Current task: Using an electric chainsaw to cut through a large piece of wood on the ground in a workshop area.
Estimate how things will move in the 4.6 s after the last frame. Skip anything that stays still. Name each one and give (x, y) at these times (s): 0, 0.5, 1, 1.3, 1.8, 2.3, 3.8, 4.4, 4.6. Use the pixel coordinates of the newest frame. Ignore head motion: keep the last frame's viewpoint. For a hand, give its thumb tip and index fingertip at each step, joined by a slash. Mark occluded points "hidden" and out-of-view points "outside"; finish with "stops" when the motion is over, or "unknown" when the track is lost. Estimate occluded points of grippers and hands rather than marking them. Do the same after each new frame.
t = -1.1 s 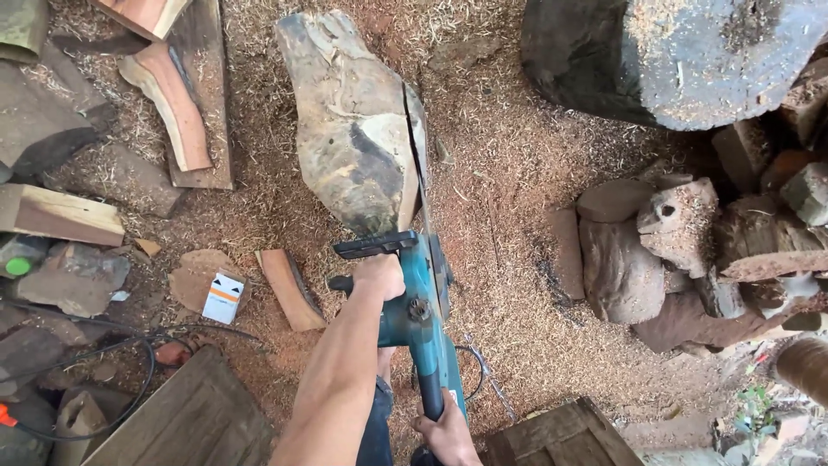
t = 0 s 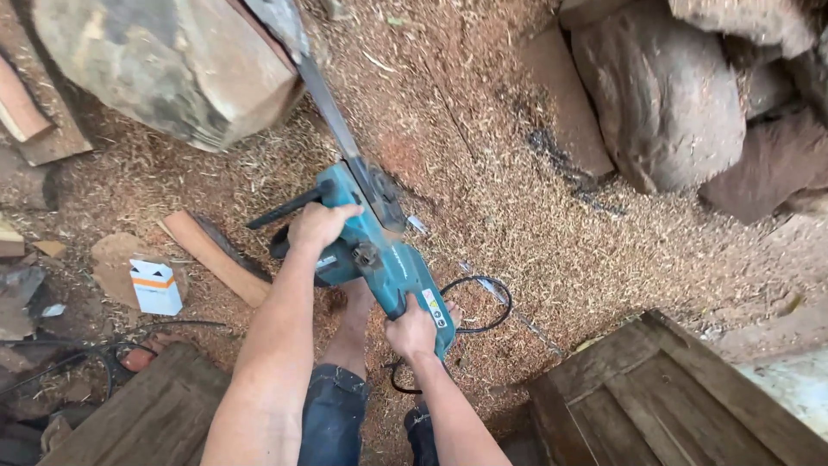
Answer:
teal electric chainsaw: (370, 239) (382, 231) (384, 235) (402, 289) (349, 292) (353, 303) (346, 280) (343, 267) (348, 273)
left hand: (370, 209)/(329, 219) (391, 203)/(349, 210) (390, 212)/(354, 223) (394, 254)/(378, 280) (312, 280)/(318, 270) (311, 296)/(314, 299) (295, 273)/(307, 272) (296, 261)/(305, 262) (304, 267)/(312, 269)
right hand: (387, 320)/(403, 301) (402, 302)/(412, 282) (407, 309)/(413, 291) (411, 367)/(430, 359) (356, 423)/(383, 421) (376, 441)/(394, 410) (372, 413)/(384, 385) (373, 409)/(382, 383) (380, 411)/(388, 382)

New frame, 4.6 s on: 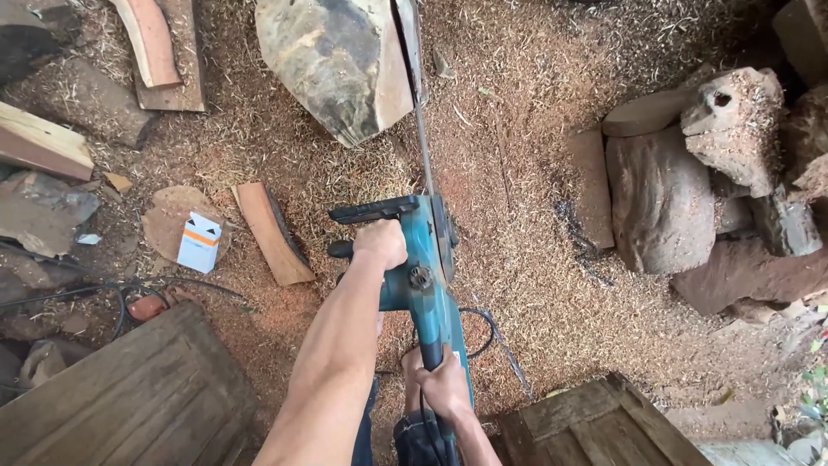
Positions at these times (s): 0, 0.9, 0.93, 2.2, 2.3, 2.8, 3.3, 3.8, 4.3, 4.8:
teal electric chainsaw: (422, 263) (418, 240) (418, 240) (426, 279) (426, 272) (416, 227) (405, 181) stops
left hand: (392, 249)/(394, 253) (386, 222)/(390, 222) (387, 223)/(391, 222) (401, 272)/(399, 264) (403, 263)/(399, 257) (399, 218)/(386, 208) (388, 171)/(374, 164) stops
right hand: (422, 376)/(429, 357) (414, 346)/(421, 335) (414, 346)/(422, 335) (429, 365)/(431, 348) (424, 357)/(429, 344) (420, 304)/(421, 292) (412, 257)/(415, 250) (415, 251)/(416, 242) (414, 258)/(414, 244) (407, 257)/(413, 248)

